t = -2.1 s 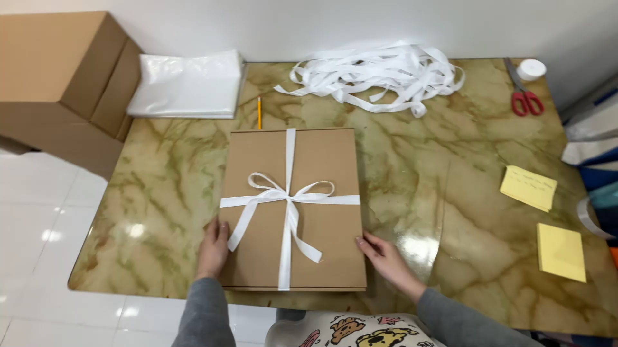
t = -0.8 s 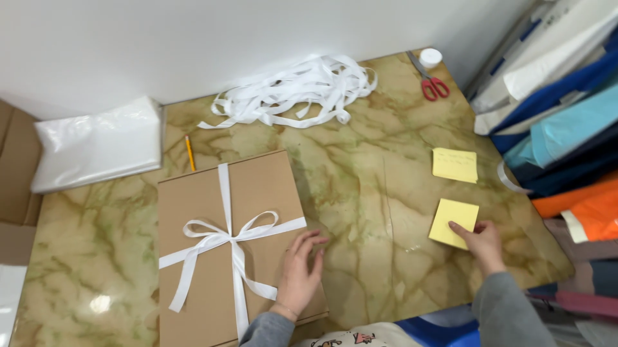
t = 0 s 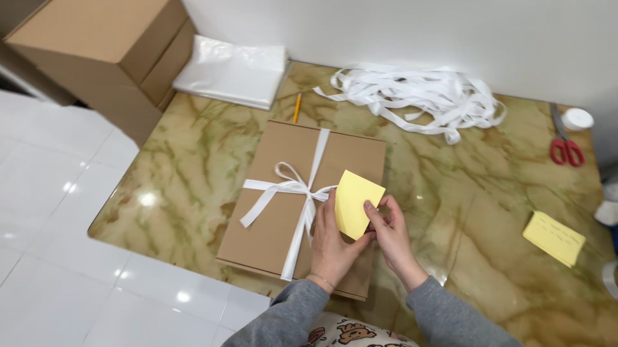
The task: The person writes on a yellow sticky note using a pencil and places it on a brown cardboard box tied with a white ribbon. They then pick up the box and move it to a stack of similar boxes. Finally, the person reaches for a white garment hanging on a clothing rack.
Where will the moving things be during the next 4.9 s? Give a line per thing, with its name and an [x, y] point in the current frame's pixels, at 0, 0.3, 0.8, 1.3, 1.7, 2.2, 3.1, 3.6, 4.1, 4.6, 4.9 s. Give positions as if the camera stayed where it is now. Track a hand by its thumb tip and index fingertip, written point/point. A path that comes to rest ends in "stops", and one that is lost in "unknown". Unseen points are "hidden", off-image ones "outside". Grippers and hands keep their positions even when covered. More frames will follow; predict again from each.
yellow sticky note pad: [357, 202] [325, 206] [222, 161] [184, 124] [194, 124] [217, 156] [222, 137] [314, 204] [317, 221] [313, 215] [308, 216]
orange pencil with pink eraser: [296, 111] [296, 111] [296, 111] [310, 123] [308, 119] [322, 121] [348, 82] [421, 231] [397, 238] [416, 258] [392, 252]
left hand: [373, 233]/[331, 188] [335, 219]/[309, 195] [245, 189]/[243, 190] [221, 172]/[222, 168] [230, 171]/[231, 166] [242, 198]/[241, 191] [252, 186]/[249, 168] [330, 242]/[325, 229] [330, 261]/[313, 216] [324, 255]/[329, 215] [316, 264]/[320, 217]
right hand: [368, 204]/[373, 207] [350, 197]/[351, 192] [312, 126]/[311, 123] [305, 128]/[316, 131] [297, 122]/[319, 127] [309, 134]/[317, 137] [345, 79]/[343, 90] [422, 222]/[421, 224] [383, 223]/[381, 226] [408, 236]/[403, 238] [373, 229]/[369, 222]

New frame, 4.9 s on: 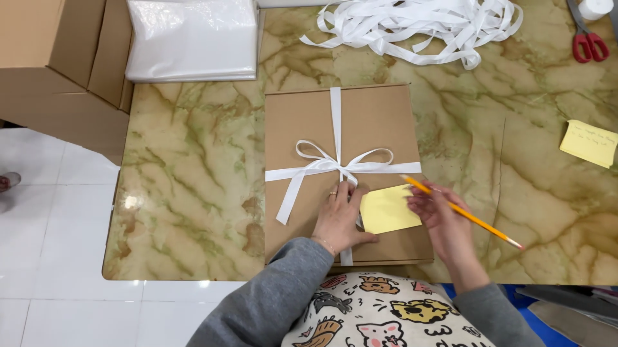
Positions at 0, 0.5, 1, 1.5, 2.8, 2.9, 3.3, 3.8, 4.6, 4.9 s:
orange pencil with pink eraser: [462, 211] [443, 208] [439, 205] [426, 203] [429, 203] [434, 201] [430, 203] [426, 204] [431, 203] [450, 194]
left hand: [378, 243]/[365, 191] [383, 237]/[368, 198] [369, 216]/[358, 199] [368, 215]/[355, 201] [368, 214]/[356, 199] stops
right hand: [431, 191]/[423, 183] [382, 186]/[395, 190] [375, 185]/[389, 204] [370, 188]/[385, 207] [375, 186]/[391, 207] [379, 184]/[392, 205] [379, 185]/[394, 206] [377, 184]/[392, 205] [385, 182]/[395, 203] [390, 171]/[398, 186]

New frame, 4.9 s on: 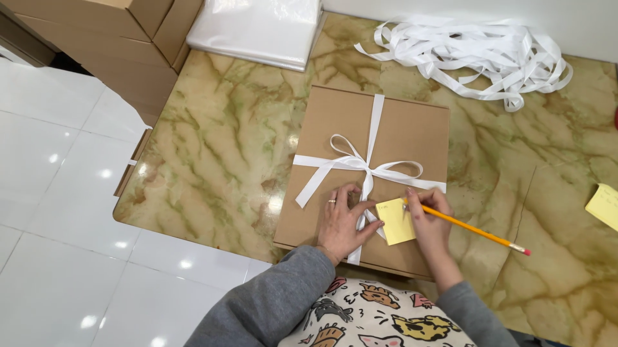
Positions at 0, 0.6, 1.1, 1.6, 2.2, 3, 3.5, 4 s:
right hand: [410, 189]/[414, 205] [402, 194]/[413, 216] [405, 197]/[415, 217] stops

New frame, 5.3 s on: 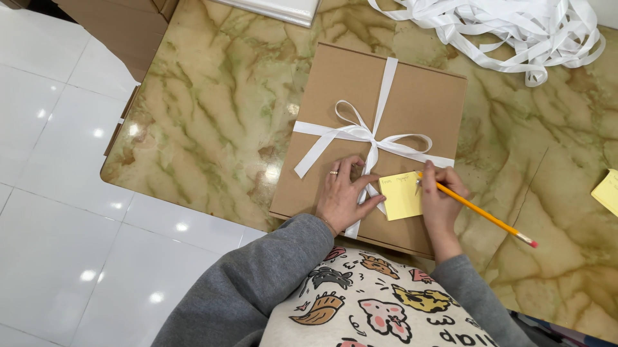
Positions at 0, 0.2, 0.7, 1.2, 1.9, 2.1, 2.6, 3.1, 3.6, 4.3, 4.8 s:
orange pencil with pink eraser: [476, 209] [486, 202] [481, 202] [484, 203] [482, 204] [481, 204] [499, 211] [479, 219] [469, 209] stops
left hand: [383, 197]/[375, 180] [383, 197]/[375, 179] [383, 196]/[376, 178] [382, 196]/[376, 179] [382, 196]/[375, 178] [382, 195]/[375, 178] [398, 205]/[389, 171] [414, 227]/[403, 179] stops
right hand: [427, 165]/[430, 188] [432, 167]/[439, 189] [429, 168]/[433, 191] [431, 168]/[436, 190] [433, 168]/[436, 190] [433, 168]/[438, 191] [454, 164]/[454, 184] [430, 170]/[440, 186] [418, 171]/[426, 193] stops

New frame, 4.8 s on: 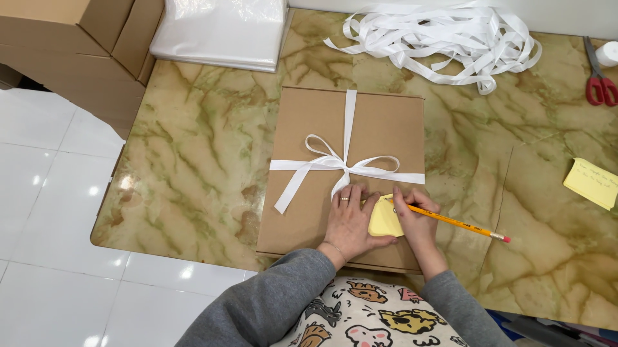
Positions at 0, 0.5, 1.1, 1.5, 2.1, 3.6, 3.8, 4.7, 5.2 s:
yellow sticky note pad: [394, 215] [394, 215] [393, 214] [392, 214] [392, 213] [391, 215] [380, 218] [392, 206] [392, 206]
orange pencil with pink eraser: [447, 220] [448, 220] [448, 222] [449, 223] [449, 224] [450, 222] [475, 223] [430, 230] [433, 230]
left hand: [394, 242]/[377, 197] [393, 241]/[376, 196] [393, 242]/[376, 197] [392, 242]/[375, 196] [394, 242]/[376, 196] [393, 243]/[376, 196] [387, 247]/[367, 189] [382, 238]/[360, 194] [383, 237]/[361, 193]
right hand: [397, 189]/[406, 210] [398, 191]/[406, 211] [400, 190]/[408, 211] [402, 189]/[408, 212] [404, 192]/[411, 212] [401, 188]/[408, 209] [424, 185]/[430, 207] [380, 199]/[387, 221] [386, 199]/[391, 220]

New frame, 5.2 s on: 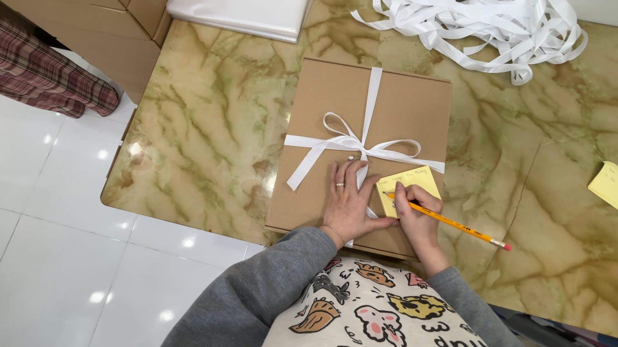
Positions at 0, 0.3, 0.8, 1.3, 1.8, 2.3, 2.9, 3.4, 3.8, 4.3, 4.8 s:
orange pencil with pink eraser: [447, 221] [447, 222] [449, 223] [467, 229] [464, 228] [455, 221] [451, 219] [450, 220] [454, 221] [452, 219] [457, 220]
right hand: [401, 186]/[405, 207] [401, 184]/[403, 209] [406, 184]/[408, 209] [428, 183]/[428, 208] [418, 184]/[418, 199] [402, 180]/[409, 200] [403, 184]/[407, 207] [404, 183]/[411, 207] [408, 182]/[412, 205] [411, 182]/[417, 206] [409, 179]/[412, 201]

